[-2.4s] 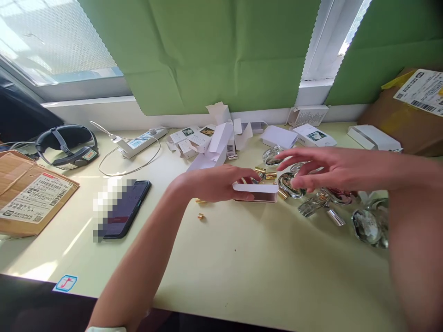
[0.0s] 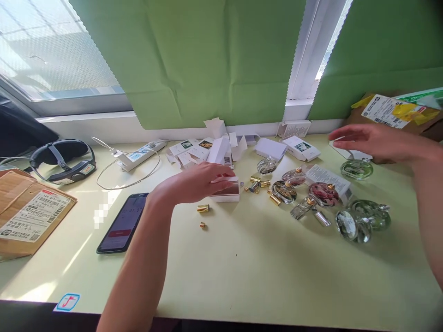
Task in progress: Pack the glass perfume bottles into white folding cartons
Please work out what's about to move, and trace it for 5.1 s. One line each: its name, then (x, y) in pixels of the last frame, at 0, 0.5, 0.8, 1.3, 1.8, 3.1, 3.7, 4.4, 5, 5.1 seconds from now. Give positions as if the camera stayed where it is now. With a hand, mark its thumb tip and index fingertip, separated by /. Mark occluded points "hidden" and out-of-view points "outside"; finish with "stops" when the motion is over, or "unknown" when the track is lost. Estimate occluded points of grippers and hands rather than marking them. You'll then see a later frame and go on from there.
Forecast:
white folding carton: (225, 189) (233, 190) (233, 190) (232, 190) (239, 186) (235, 191) (221, 184) stops
round pale green glass perfume bottle: (371, 215) (371, 215) (371, 215) (371, 215) (371, 215) (331, 225) (262, 213) (253, 207) stops
round clear glass perfume bottle: (353, 227) (353, 227) (356, 227) (365, 239) (366, 243) hidden (358, 235) stops
left hand: (232, 182)/(234, 179) (235, 171)/(236, 166) (234, 173)/(235, 164) (228, 170)/(235, 167) (231, 170)/(235, 168) (245, 179)/(248, 174) (246, 185)/(246, 186) (242, 194)/(244, 187) (255, 202)/(258, 196) (254, 205)/(257, 197)

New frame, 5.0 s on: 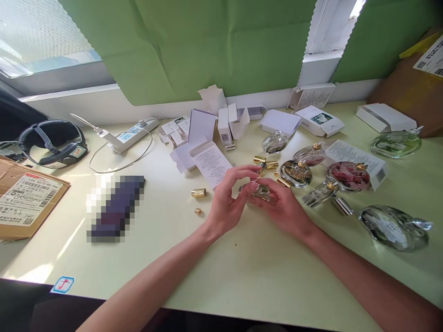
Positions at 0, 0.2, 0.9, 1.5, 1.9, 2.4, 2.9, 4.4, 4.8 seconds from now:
white folding carton: (212, 164) (212, 164) (212, 164) (212, 164) (212, 164) (212, 164) (212, 164) (227, 174) (233, 176)
round pale green glass perfume bottle: (255, 192) (255, 192) (252, 193) (252, 193) (252, 193) (252, 194) (254, 194) (242, 218) (261, 186)
left hand: (256, 188)/(260, 180) (254, 192)/(259, 182) (254, 196)/(260, 184) (256, 201)/(261, 177) (256, 201)/(264, 179) (256, 200)/(264, 179) (198, 157)/(184, 150) (220, 169)/(219, 157) (227, 179)/(230, 172)
right hand: (250, 198)/(247, 185) (251, 198)/(247, 184) (254, 202)/(257, 176) (257, 201)/(252, 183) (256, 201)/(250, 186) (256, 200)/(251, 187) (252, 204)/(250, 178) (245, 229)/(240, 192) (262, 201)/(261, 169)

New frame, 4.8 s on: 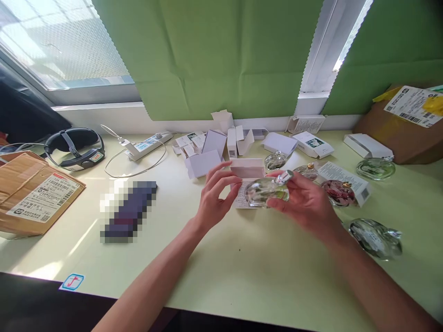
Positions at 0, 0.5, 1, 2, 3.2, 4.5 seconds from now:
white folding carton: (248, 181) (243, 187) (246, 185) (246, 186) (246, 190) (242, 181)
round pale green glass perfume bottle: (267, 191) (249, 158) (253, 167) (247, 174) (245, 163) (284, 169)
left hand: (237, 185)/(241, 180) (237, 186)/(240, 177) (241, 189)/(237, 169) (240, 188)/(240, 173) (236, 182)/(234, 168) (263, 146)/(266, 135)
right hand: (267, 203)/(267, 178) (248, 168)/(250, 149) (254, 174)/(249, 159) (248, 182)/(243, 171) (260, 162)/(256, 121) (283, 159)/(270, 135)

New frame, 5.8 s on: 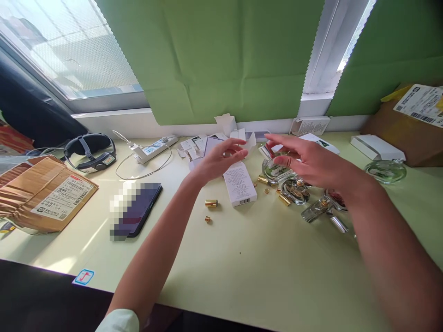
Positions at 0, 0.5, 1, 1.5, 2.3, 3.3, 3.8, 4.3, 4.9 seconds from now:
white folding carton: (239, 184) (243, 189) (248, 179) (249, 188) (248, 190) (246, 187) stops
round pale green glass perfume bottle: (276, 169) (284, 166) (280, 152) (254, 160) (250, 171) (247, 177) (249, 180) (250, 183) hidden
silver perfume cap: (265, 152) (277, 145) (290, 124) (266, 134) (262, 154) (253, 171) (249, 178) (250, 181) hidden
left hand: (246, 157)/(245, 151) (237, 185)/(231, 178) (248, 180)/(245, 180) (252, 184)/(257, 185) (247, 189)/(248, 179) (246, 192)/(263, 168) (246, 191)/(261, 162) (246, 184)/(265, 167) (249, 181)/(252, 178)
right hand: (275, 159)/(262, 138) (280, 154)/(278, 127) (288, 143)/(284, 112) (264, 152)/(259, 123) (262, 167)/(257, 152) (266, 190)/(253, 196) (268, 168)/(260, 166) (260, 179)/(259, 178) (258, 182)/(256, 175)

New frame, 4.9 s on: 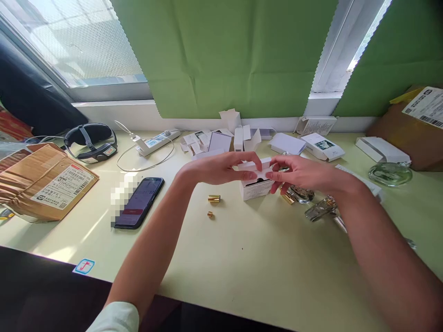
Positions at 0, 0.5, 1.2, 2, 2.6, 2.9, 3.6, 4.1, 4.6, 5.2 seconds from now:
white folding carton: (256, 181) (256, 180) (254, 179) (255, 186) (254, 186) (255, 186) (258, 189) (257, 186) (279, 158) (280, 153)
left hand: (256, 176)/(259, 174) (254, 177)/(265, 162) (251, 177)/(256, 164) (253, 180)/(259, 170) (253, 177)/(259, 174) (253, 178)/(257, 179) (255, 191)/(262, 179) (253, 189)/(252, 177) (269, 188)/(276, 136) (273, 166)/(278, 142)
right hand: (265, 178)/(262, 171) (264, 174)/(257, 159) (261, 178)/(255, 168) (262, 170)/(254, 168) (261, 174)/(253, 168) (261, 177)/(253, 170) (260, 178)/(252, 176) (257, 193)/(251, 181) (290, 140)/(286, 150) (291, 141)/(285, 151)

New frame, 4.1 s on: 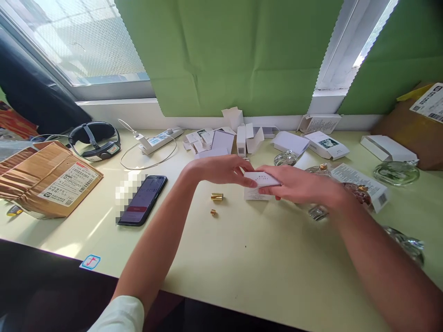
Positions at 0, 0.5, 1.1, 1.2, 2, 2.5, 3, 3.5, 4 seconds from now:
white folding carton: (261, 184) (283, 156) (284, 151) (280, 148) (249, 181) (254, 181) (252, 179) stops
left hand: (257, 187)/(255, 176) (274, 186)/(281, 134) (278, 164)/(282, 140) (276, 157)/(281, 138) (257, 174)/(252, 173) (264, 179)/(257, 176) (261, 170)/(261, 168) (253, 170)/(264, 170) (244, 179)/(261, 169)
right hand: (261, 191)/(254, 180) (295, 138)/(290, 148) (295, 139)/(289, 149) (292, 142)/(286, 154) (257, 167)/(250, 187) (253, 192)/(252, 173) (267, 171)/(263, 161) (261, 179)/(260, 170) (258, 184)/(261, 169)

